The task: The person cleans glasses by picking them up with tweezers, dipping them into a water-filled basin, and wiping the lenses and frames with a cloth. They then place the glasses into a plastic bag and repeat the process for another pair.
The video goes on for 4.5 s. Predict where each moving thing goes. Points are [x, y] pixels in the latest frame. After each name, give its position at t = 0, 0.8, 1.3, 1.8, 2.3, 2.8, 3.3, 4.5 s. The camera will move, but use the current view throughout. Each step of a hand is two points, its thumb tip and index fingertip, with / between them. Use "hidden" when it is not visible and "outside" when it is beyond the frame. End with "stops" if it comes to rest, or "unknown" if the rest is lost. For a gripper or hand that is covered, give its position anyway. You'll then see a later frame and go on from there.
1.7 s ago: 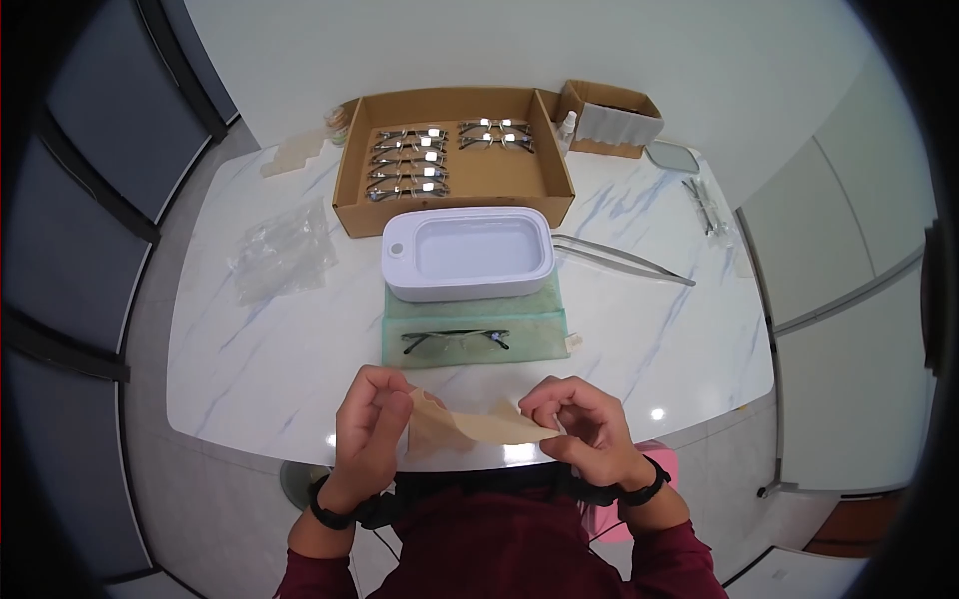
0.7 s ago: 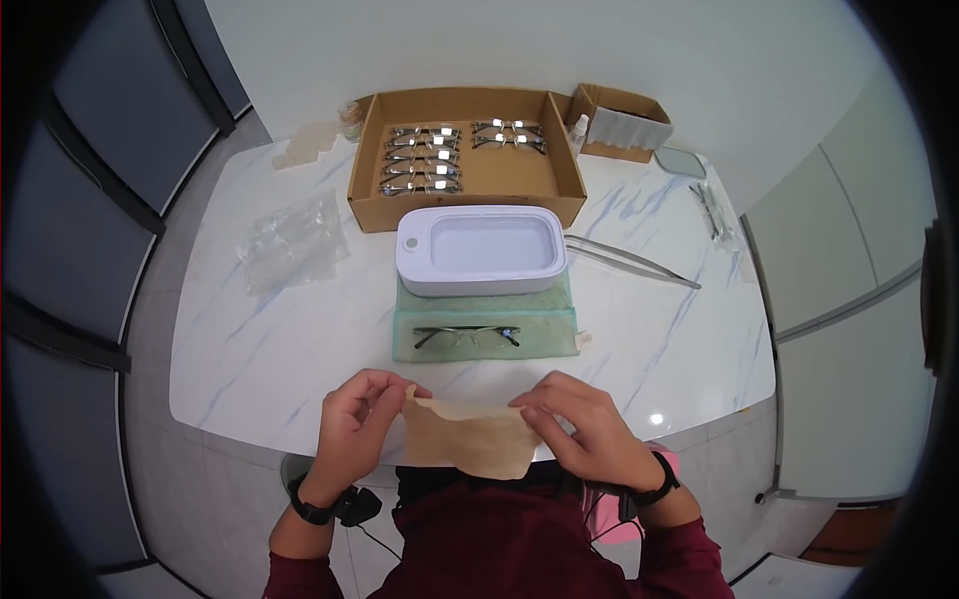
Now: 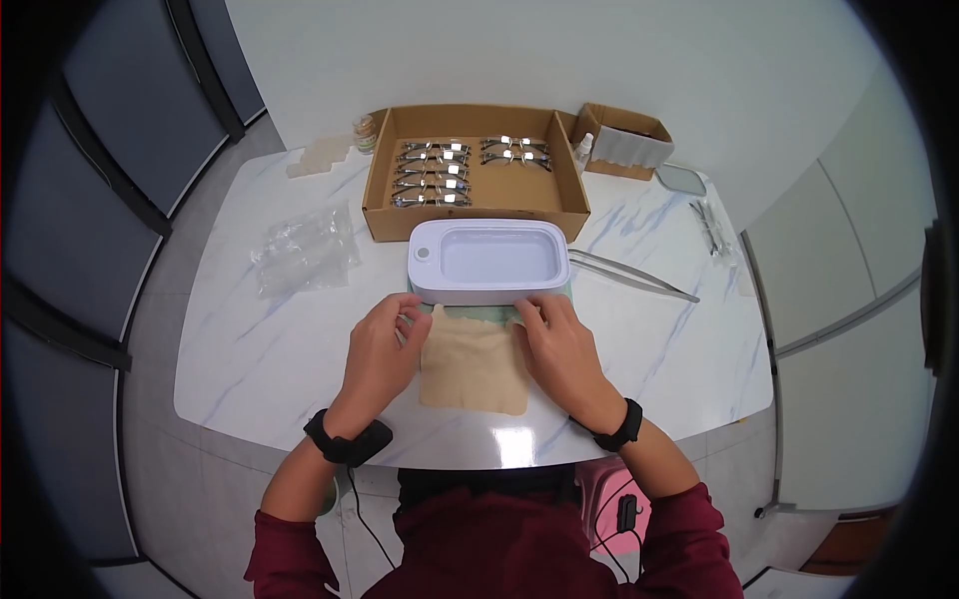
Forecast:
beige cleaning cloth: [474, 361] [486, 374] [485, 372] [492, 391] [463, 336] [486, 275] [518, 231] [514, 286]
eyeglasses with black temples: hidden hidden [488, 343] [496, 359] [465, 307] [476, 244] [510, 218] [512, 267]
left hand: [424, 317]/[418, 313] [457, 362]/[463, 352] [455, 367]/[461, 360] [456, 396]/[460, 385] [422, 345]/[419, 317] [453, 295]/[452, 248] [490, 247]/[489, 227] [498, 307]/[484, 292]
right hand: [525, 326]/[525, 315] [519, 364]/[515, 356] [514, 390]/[522, 368] [508, 417]/[534, 390] [492, 343]/[530, 320] [508, 281]/[533, 262] [526, 251]/[543, 216] [548, 294]/[555, 288]

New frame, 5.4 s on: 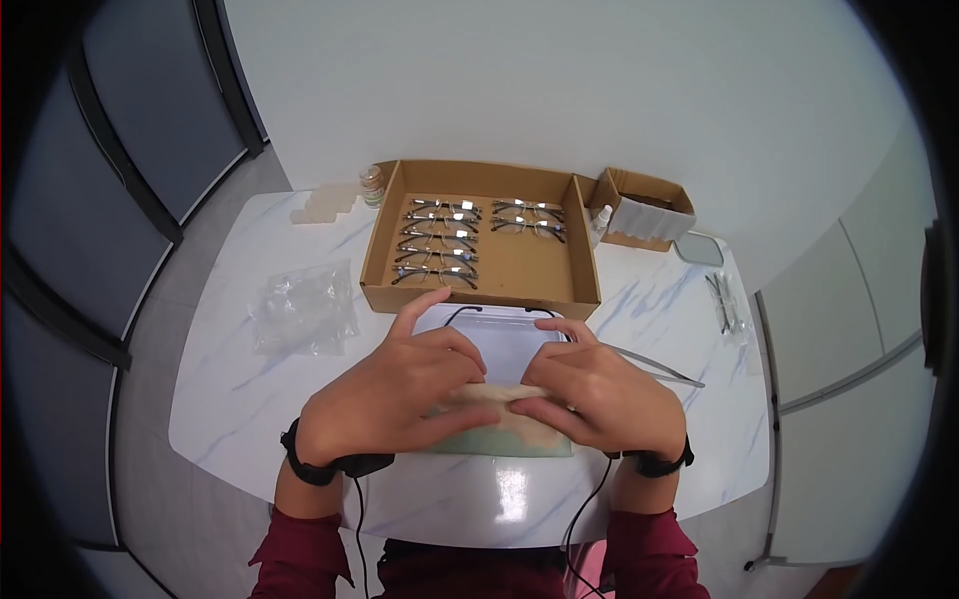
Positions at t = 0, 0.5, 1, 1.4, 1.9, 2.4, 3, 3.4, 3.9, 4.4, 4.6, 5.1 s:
beige cleaning cloth: [502, 404] [491, 415] [496, 416] [501, 430] [503, 431] [500, 422] [498, 400] [507, 418] [503, 412] [510, 415] [509, 416] [512, 406]
left hand: [485, 414]/[472, 398] [479, 413]/[460, 401] [480, 425]/[463, 411] [479, 436]/[457, 424] [492, 429]/[469, 422] [479, 412]/[478, 401] [465, 399]/[462, 388] [470, 415]/[469, 404] [489, 412]/[487, 406] [472, 411]/[472, 398] [485, 409]/[485, 403] [486, 401]/[478, 398]
right hand: [519, 413]/[533, 400] [514, 413]/[527, 404] [514, 418]/[534, 410] [525, 434]/[543, 422] [521, 427]/[537, 422] [520, 420]/[534, 414] [534, 400]/[538, 386] [542, 431]/[545, 424] [513, 423]/[527, 415] [550, 427]/[553, 413] [529, 426]/[535, 413] [537, 416]/[543, 404]

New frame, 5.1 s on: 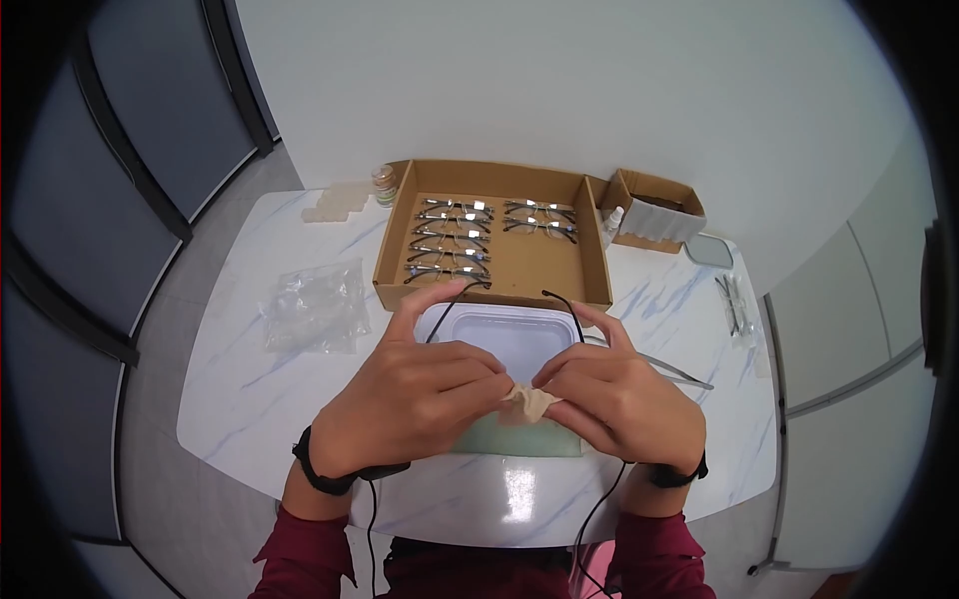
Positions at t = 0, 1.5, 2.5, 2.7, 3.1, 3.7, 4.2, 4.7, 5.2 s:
beige cleaning cloth: [526, 404] [527, 419] [518, 402] [517, 398] [526, 389] [534, 416] [539, 423] [522, 411] [528, 386]
eyeglasses with black temples: [512, 374] [533, 386] [523, 376] [523, 375] [529, 364] [542, 385] [547, 389] [530, 379] [531, 342]
left hand: [500, 399]/[493, 396] [472, 427]/[474, 415] [497, 410]/[499, 403] [491, 406]/[499, 396] [492, 394]/[507, 376] [474, 413]/[485, 402] [489, 436]/[498, 420] [491, 422]/[505, 409] [494, 402]/[509, 393]
right hand: [550, 415]/[556, 403] [574, 414]/[580, 404] [551, 409]/[556, 404] [551, 407]/[555, 401] [554, 400]/[562, 391] [582, 416]/[586, 407] [590, 422]/[591, 409] [550, 425]/[557, 417] [562, 397]/[559, 385]

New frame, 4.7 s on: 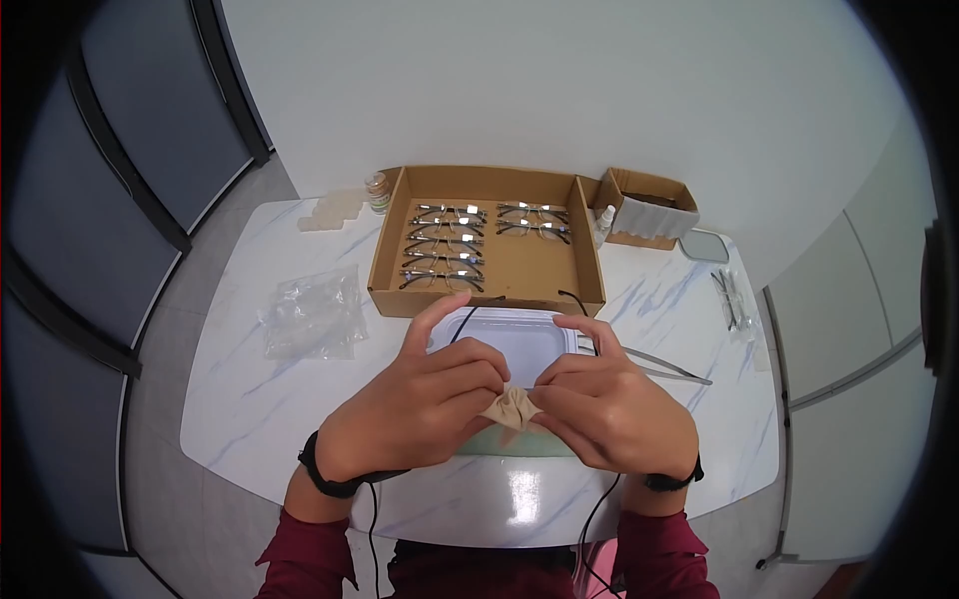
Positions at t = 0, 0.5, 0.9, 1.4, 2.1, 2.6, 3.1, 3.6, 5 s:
beige cleaning cloth: [512, 410] [517, 386] [521, 359] [490, 361] [498, 416] [519, 435] [535, 457] [525, 361] [634, 297]
eyeglasses with black temples: [520, 379] [519, 342] [526, 285] [494, 297] [503, 375] [496, 387] [503, 428] [486, 411] [421, 278]
left hand: [483, 422]/[495, 409] [485, 402]/[498, 392] [430, 359]/[407, 353] [460, 371]/[476, 356] [451, 413]/[449, 397] [459, 425]/[460, 399] [468, 450]/[487, 428] [462, 383]/[500, 374] [354, 278]/[375, 311]
right hand: [541, 423]/[547, 416] [552, 395]/[548, 383] [565, 350]/[568, 333] [536, 363]/[531, 348] [553, 435]/[564, 420] [586, 456]/[590, 440] [598, 458]/[591, 450] [584, 333]/[585, 320] [671, 277]/[672, 305]

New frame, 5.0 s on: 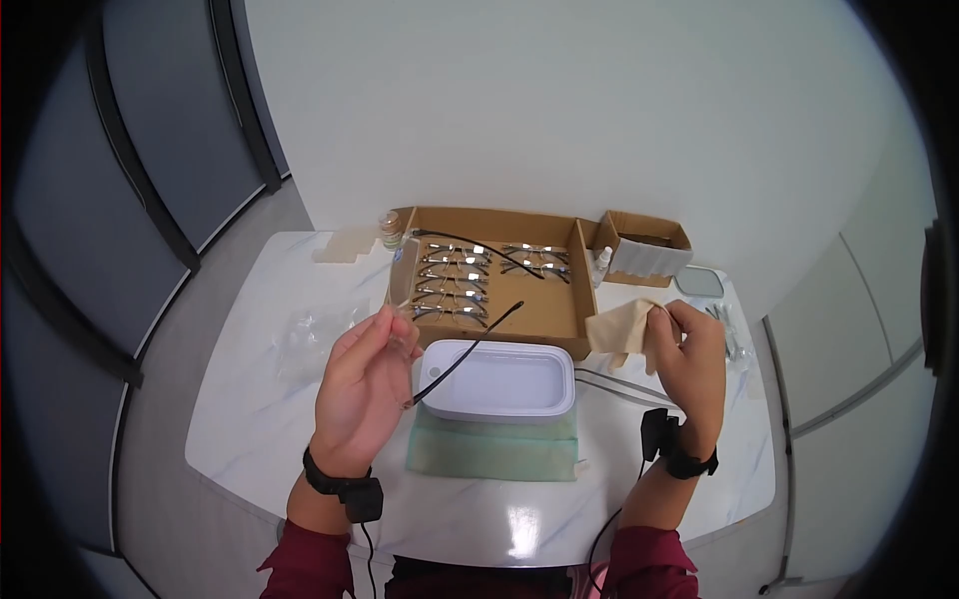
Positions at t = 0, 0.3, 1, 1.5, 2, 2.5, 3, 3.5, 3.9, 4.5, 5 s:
beige cleaning cloth: [623, 331] [620, 344] [456, 436] [465, 442] [461, 418] [479, 400] [511, 379] [547, 382] [593, 331] [631, 295] [555, 313]
eyeglasses with black temples: [436, 311] [432, 314] [461, 333] [485, 337] [459, 329] [439, 334] [407, 325] [389, 309] [398, 296] [444, 328] [447, 326]
left hand: [378, 309]/[395, 338] [383, 311]/[402, 330] [422, 344]/[446, 352] [440, 352]/[460, 366] [415, 337]/[438, 361] [395, 344]/[416, 382] [356, 347]/[378, 383] [343, 328]/[361, 359] [356, 306]/[366, 317] [429, 338]/[442, 351] [434, 332]/[457, 354]
right hand: [656, 312]/[658, 337] [645, 302]/[640, 331] [463, 448]/[466, 429] [470, 439]/[460, 418] [470, 414]/[462, 394] [494, 397]/[487, 379] [521, 367]/[518, 351] [554, 361]/[549, 346] [631, 299]/[613, 291] [678, 278]/[646, 256] [614, 294]/[572, 280]

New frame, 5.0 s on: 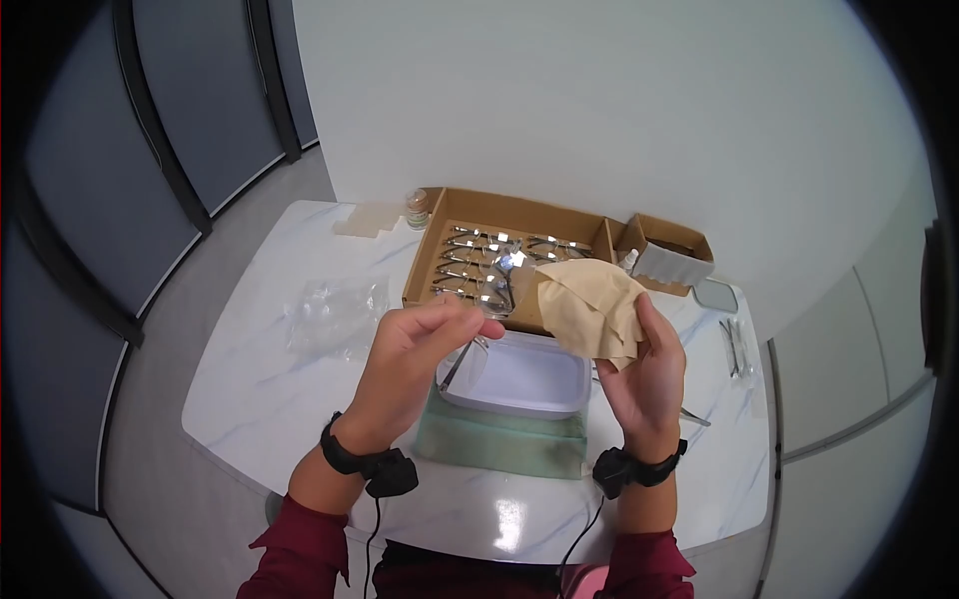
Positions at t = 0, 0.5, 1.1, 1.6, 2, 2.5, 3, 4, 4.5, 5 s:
beige cleaning cloth: [590, 308] [575, 351] [549, 362] [609, 342] [615, 345] [605, 338] [584, 349] [587, 343] [573, 350] [579, 358]
eyeglasses with black temples: [489, 310] [502, 313] [526, 322] [522, 318] [571, 328] [572, 325] [570, 348] [587, 324] [584, 318] [593, 322]
left hand: [475, 315]/[495, 340] [487, 319]/[512, 334] [505, 339]/[526, 356] [510, 333]/[530, 345] [563, 356]/[575, 362] [563, 350]/[577, 361] [566, 379]/[590, 361] [580, 377]/[595, 378] [558, 370]/[581, 363] [563, 377]/[581, 371]
right hand: [650, 296]/[610, 277] [610, 325]/[585, 354] [605, 337]/[575, 359] [628, 304]/[605, 316] [626, 325]/[611, 320] [664, 351]/[626, 325] [607, 325]/[625, 312] [630, 316]/[597, 310] [614, 333]/[578, 322] [611, 345]/[584, 333]

